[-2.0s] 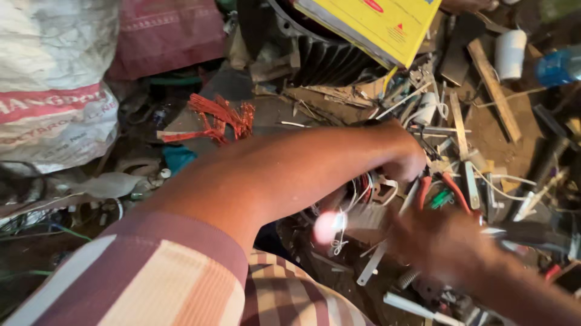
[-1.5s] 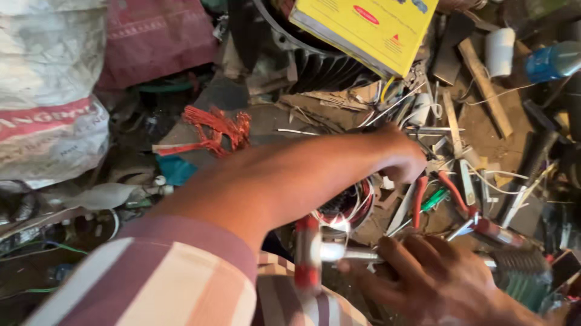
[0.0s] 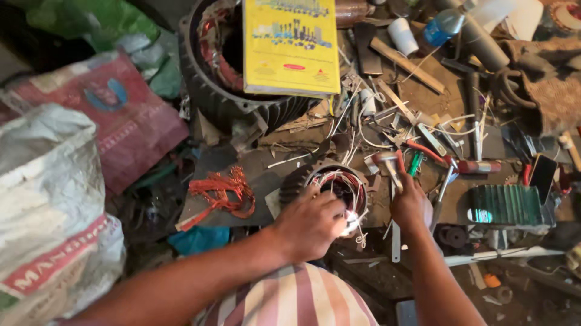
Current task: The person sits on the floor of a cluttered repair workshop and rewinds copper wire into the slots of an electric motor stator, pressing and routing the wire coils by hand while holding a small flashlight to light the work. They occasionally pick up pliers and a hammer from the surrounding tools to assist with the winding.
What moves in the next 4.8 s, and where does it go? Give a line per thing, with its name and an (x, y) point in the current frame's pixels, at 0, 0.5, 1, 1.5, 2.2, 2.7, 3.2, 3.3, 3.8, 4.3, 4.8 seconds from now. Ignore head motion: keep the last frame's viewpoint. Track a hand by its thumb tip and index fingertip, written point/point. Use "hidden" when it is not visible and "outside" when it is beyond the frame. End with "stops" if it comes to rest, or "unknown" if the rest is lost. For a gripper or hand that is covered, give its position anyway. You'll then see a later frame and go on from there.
small red-headed mallet with steel shaft: (393, 176) (384, 202) stops
hammer with steel shaft and black grip: (441, 192) (441, 192) (441, 192) (447, 196) (422, 184) stops
large metal scissors: hidden hidden hidden (429, 195) (429, 195) (435, 200) (448, 209) (445, 213) (424, 240) (387, 250) (388, 250)
white binding cord: (360, 235) (360, 235) (360, 235) (358, 212) (347, 209) hidden hidden hidden (361, 214) (357, 237) (357, 237)
left hand: (334, 233)/(333, 228) (330, 227)/(329, 225) (329, 228)/(328, 224) (333, 214)/(327, 215) (322, 212)/(317, 212) unknown
right hand: (397, 189)/(400, 171) (355, 179)/(364, 170) (343, 172)/(359, 155) (413, 206)/(435, 211) (411, 204)/(425, 214) (414, 215)/(432, 222) (453, 228)/(442, 224) (455, 224)/(443, 224) (405, 258)/(416, 259) (373, 289)/(398, 276) (378, 290)/(401, 278)

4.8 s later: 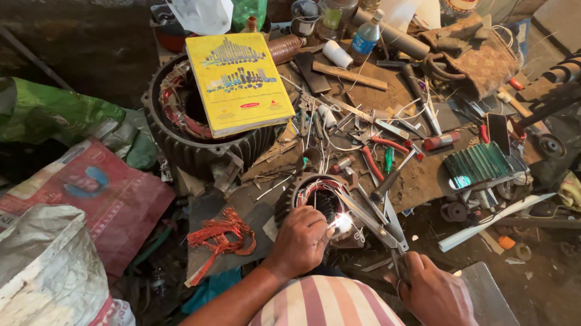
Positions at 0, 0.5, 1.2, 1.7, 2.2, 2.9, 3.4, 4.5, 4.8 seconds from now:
large metal scissors: (387, 236) (386, 229) (383, 224) (380, 219) (382, 215) (381, 208) (380, 207) (401, 179) (374, 168)
right hand: (392, 277)/(408, 258) (402, 266)/(410, 252) (392, 258)/(411, 244) (388, 249)/(410, 239) (392, 243)/(412, 232) (389, 239)/(405, 218) (390, 239)/(409, 217) (391, 197)/(405, 199) (371, 179)/(376, 176)

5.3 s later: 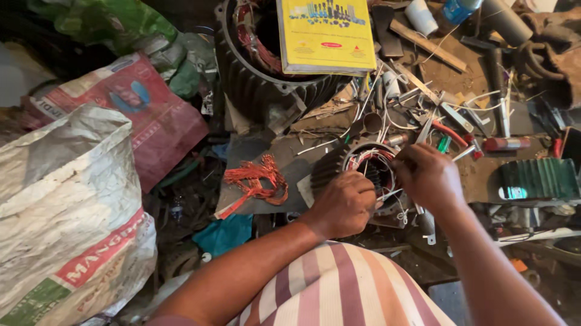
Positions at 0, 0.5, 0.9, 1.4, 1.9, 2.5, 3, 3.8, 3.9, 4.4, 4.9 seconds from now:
white binding cord: (390, 196) (390, 196) (390, 183) (389, 168) (391, 176) (386, 187) (380, 176) (376, 171) stops
left hand: (368, 208)/(366, 207) (371, 205)/(364, 206) (368, 209)/(373, 205) (377, 162)/(374, 159) (380, 169)/(377, 165) (389, 170)/(388, 165) (374, 167)/(387, 162) (368, 155)/(373, 160) (370, 155)/(373, 158) (369, 154)/(367, 155) (373, 155)/(364, 148)
right hand: (394, 163)/(400, 159) (383, 176)/(388, 171) (385, 223)/(385, 218) (374, 233)/(369, 218) (373, 235)/(374, 234) (371, 237)/(368, 232) (371, 236)/(365, 225) (375, 236)/(369, 222) stops

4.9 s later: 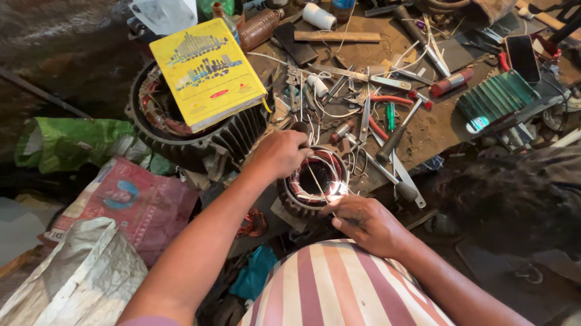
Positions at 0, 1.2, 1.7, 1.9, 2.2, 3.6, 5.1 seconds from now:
green-handled screwdriver: (390, 116) (390, 116) (390, 116) (390, 116) (390, 116) (453, 80) hidden
white binding cord: (325, 163) (326, 165) (329, 168) (333, 187) (349, 166) (348, 161) (345, 171)
left hand: (312, 152)/(303, 149) (321, 166)/(326, 145) (325, 155)/(328, 147) (315, 179)/(330, 160) (329, 178)/(320, 183) (339, 179)/(329, 178) (334, 187)/(325, 184)
right hand: (334, 223)/(327, 213) (333, 225)/(329, 218) (334, 224)/(330, 218) (340, 200)/(336, 193) (368, 150)/(366, 152) (438, 85)/(447, 70) (367, 208)/(370, 217)

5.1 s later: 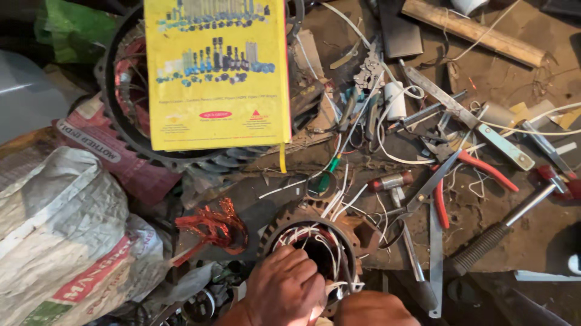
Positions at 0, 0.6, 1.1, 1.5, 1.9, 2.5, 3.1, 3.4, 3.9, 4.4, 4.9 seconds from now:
green-handled screwdriver: hidden outside (539, 288) outside outside (345, 195) stops
white binding cord: (341, 285) (344, 288) (346, 291) (344, 292) (341, 292) (327, 303) (350, 272) (336, 299) outside outside (334, 325)
left hand: (316, 298)/(305, 291) (318, 299)/(308, 294) (320, 304)/(308, 298) (319, 311)/(307, 295) (319, 304)/(307, 300) (301, 306)/(288, 304) (334, 290)/(317, 290) (324, 323)/(315, 317) (319, 299)/(298, 300) (304, 297)/(307, 287) (311, 303)/(308, 298)
right hand: (354, 308)/(351, 319) outside outside/(501, 313) outside (534, 234)/(503, 218) (334, 321)/(368, 278) (385, 284)/(383, 267) (399, 291)/(375, 268) outside outside outside

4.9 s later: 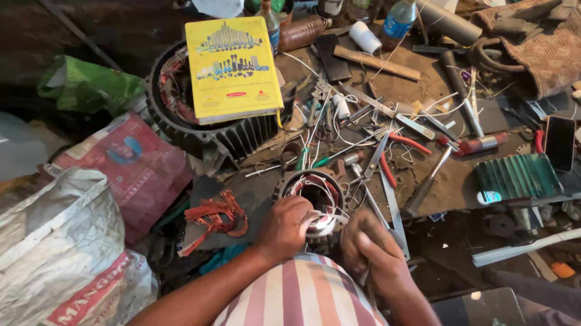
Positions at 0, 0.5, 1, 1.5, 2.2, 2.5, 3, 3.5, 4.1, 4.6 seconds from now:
white binding cord: (332, 216) (331, 241) (330, 220) (343, 229) (349, 225) (349, 224) (350, 224) stops
right hand: (356, 238)/(353, 229) (369, 217)/(367, 213) (341, 222)/(345, 218) (352, 191)/(351, 185) (345, 188)/(334, 178) (343, 191)/(332, 180) (344, 166)/(340, 161) (335, 180)/(329, 173) (331, 182)/(313, 172) (331, 162)/(324, 155)

